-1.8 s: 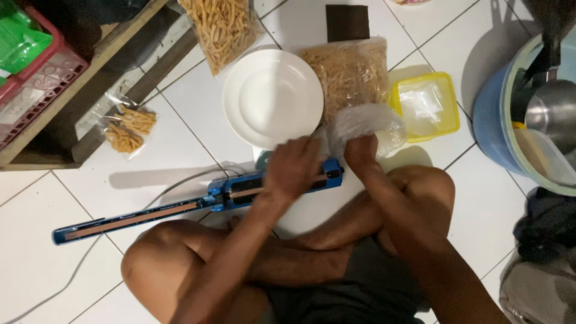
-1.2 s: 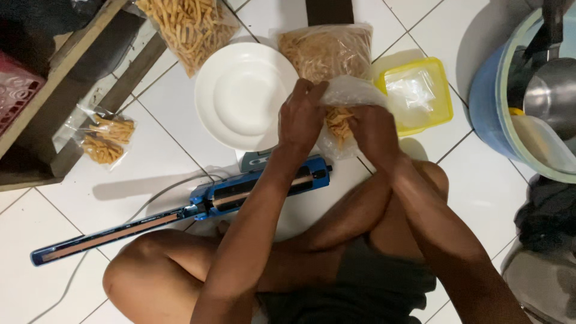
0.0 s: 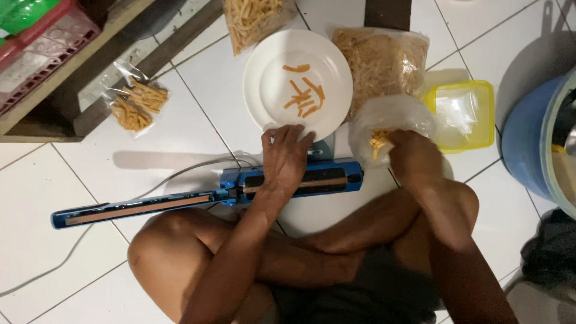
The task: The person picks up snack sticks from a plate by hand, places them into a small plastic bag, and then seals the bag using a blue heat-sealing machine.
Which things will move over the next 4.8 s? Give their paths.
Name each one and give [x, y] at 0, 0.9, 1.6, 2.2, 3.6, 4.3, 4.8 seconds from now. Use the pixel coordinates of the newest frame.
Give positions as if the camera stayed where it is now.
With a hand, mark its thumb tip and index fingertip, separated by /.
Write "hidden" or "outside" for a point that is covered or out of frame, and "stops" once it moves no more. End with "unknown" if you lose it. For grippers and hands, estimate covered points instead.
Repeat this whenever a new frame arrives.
left hand: [306, 144]/[313, 136] [359, 134]/[360, 110] [355, 133]/[357, 106] [337, 164]/[338, 146] [290, 136]/[290, 120] [341, 123]/[319, 70] [366, 168]/[367, 148]
right hand: [395, 148]/[387, 139] [382, 121]/[388, 133] [385, 142]/[385, 136] [328, 92]/[318, 85] [379, 135]/[387, 144] [375, 138]/[335, 115] [435, 123]/[434, 117]

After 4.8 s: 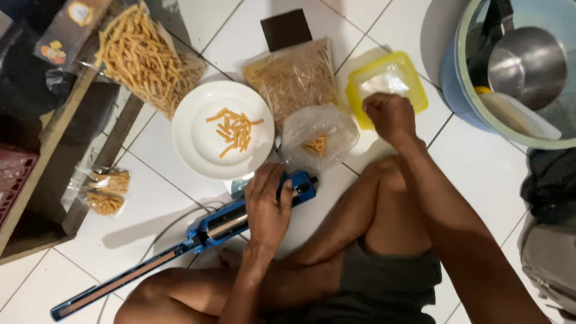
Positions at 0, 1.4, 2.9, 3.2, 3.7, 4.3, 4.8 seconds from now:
small clear plastic bag: hidden [252, 206] [263, 205] [267, 203] [248, 200] [232, 198] [218, 187]
left hand: [290, 181]/[284, 162] [231, 206]/[232, 215] [261, 219]/[246, 185] [254, 198]/[247, 172] [258, 210]/[248, 176] [250, 189]/[225, 171] [231, 187]/[209, 180]
right hand: [366, 108]/[363, 103] [287, 190]/[286, 176] [273, 216]/[269, 209] [271, 223]/[275, 225] [272, 194]/[258, 190] [231, 197]/[216, 185] [247, 141]/[235, 120]

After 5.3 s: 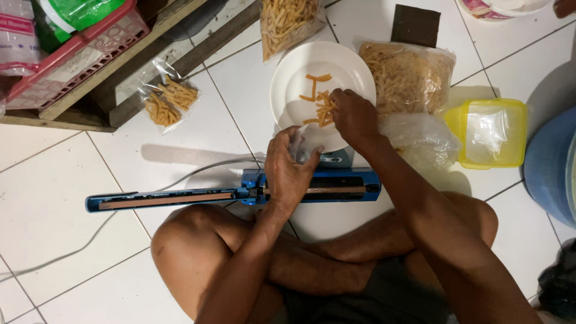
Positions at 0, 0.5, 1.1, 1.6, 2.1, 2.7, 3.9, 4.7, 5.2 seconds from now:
small clear plastic bag: [304, 145] [310, 136] [315, 141] [308, 138] [308, 137] [313, 133] [305, 133] [310, 136] [301, 134]
bunch of yellow snack sticks: [323, 104] [323, 102] [323, 102] [323, 102] [315, 100] [332, 113] [313, 109] [328, 122] [307, 109]
left hand: [319, 149]/[299, 131] [322, 142]/[304, 126] [328, 144]/[311, 127] [322, 140]/[301, 125] [321, 139]/[302, 125] [321, 138]/[304, 120] [320, 134]/[300, 119] [321, 138]/[304, 121] [317, 133]/[296, 117]
right hand: [335, 110]/[333, 102] [344, 116]/[345, 100] [331, 124]/[329, 113] [325, 105]/[329, 74] [320, 109]/[320, 102] [347, 119]/[340, 110] [328, 111]/[329, 111] [331, 127]/[326, 119] [338, 103]/[330, 85]

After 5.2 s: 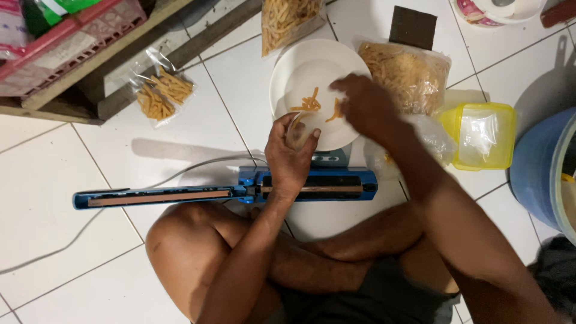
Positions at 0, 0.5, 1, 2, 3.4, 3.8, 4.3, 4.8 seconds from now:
bunch of yellow snack sticks: [309, 105] [311, 109] [340, 99] [296, 134] [304, 133] [304, 133] [300, 136] [295, 132]
right hand: [339, 101]/[332, 82] [315, 111]/[314, 106] [345, 107]/[347, 96] [340, 117]/[351, 97] [342, 127]/[338, 115] [338, 131]/[344, 138] [337, 126]/[343, 132] [326, 117]/[325, 107]

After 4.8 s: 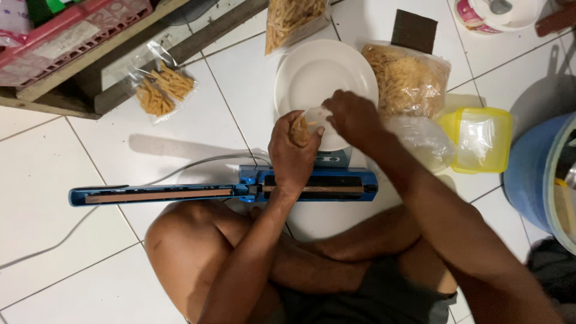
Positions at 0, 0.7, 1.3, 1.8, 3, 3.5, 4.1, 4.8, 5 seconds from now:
small clear plastic bag: [307, 127] [311, 134] [341, 181] [359, 218] [392, 235] [386, 227] [382, 234] [390, 237] [388, 239]
bunch of yellow snack sticks: [301, 131] [307, 134] [339, 186] [356, 222] [388, 240] [383, 231] [378, 237] [385, 241] [383, 243]
left hand: [319, 125]/[299, 109] [326, 133]/[308, 113] [347, 204]/[329, 155] [344, 222]/[337, 200] [386, 243]/[382, 209] [388, 249]/[383, 215] [377, 237]/[370, 202] [387, 244]/[381, 215] [390, 248]/[383, 215]
right hand: [329, 118]/[328, 108] [343, 125]/[321, 116] [376, 189]/[370, 186] [408, 248]/[405, 242] [434, 267]/[426, 249] [449, 262]/[448, 237] [417, 267]/[401, 240] [430, 253]/[411, 235] [413, 267]/[393, 238]

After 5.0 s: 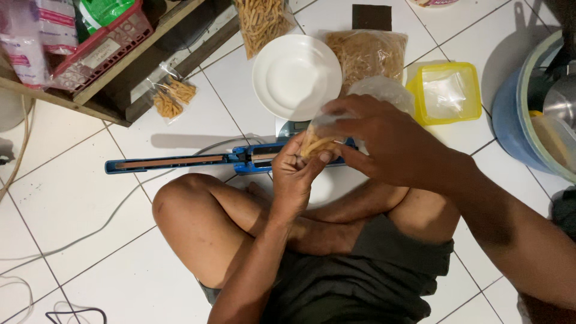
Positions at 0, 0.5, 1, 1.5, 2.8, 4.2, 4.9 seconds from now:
small clear plastic bag: [320, 140] [322, 140] [326, 141] [321, 138] [312, 185] [308, 169] [302, 176]
blue heat sealer: [242, 159] [242, 159] [242, 159] [242, 159] [242, 159] [238, 158] [294, 153]
bunch of yellow snack sticks: [318, 144] [320, 145] [327, 149] [321, 142] [314, 193] hidden [304, 180]
left hand: [328, 151]/[323, 131] [330, 153]/[318, 125] [314, 141]/[312, 142] [306, 131]/[306, 127] [313, 177]/[312, 178] [294, 175]/[300, 175] [290, 165]/[294, 168]
right hand: [336, 152]/[317, 131] [342, 136]/[340, 132] [339, 139]/[346, 139] [328, 144]/[330, 123] [319, 162]/[319, 166] [179, 170]/[181, 156] [336, 126]/[334, 123]

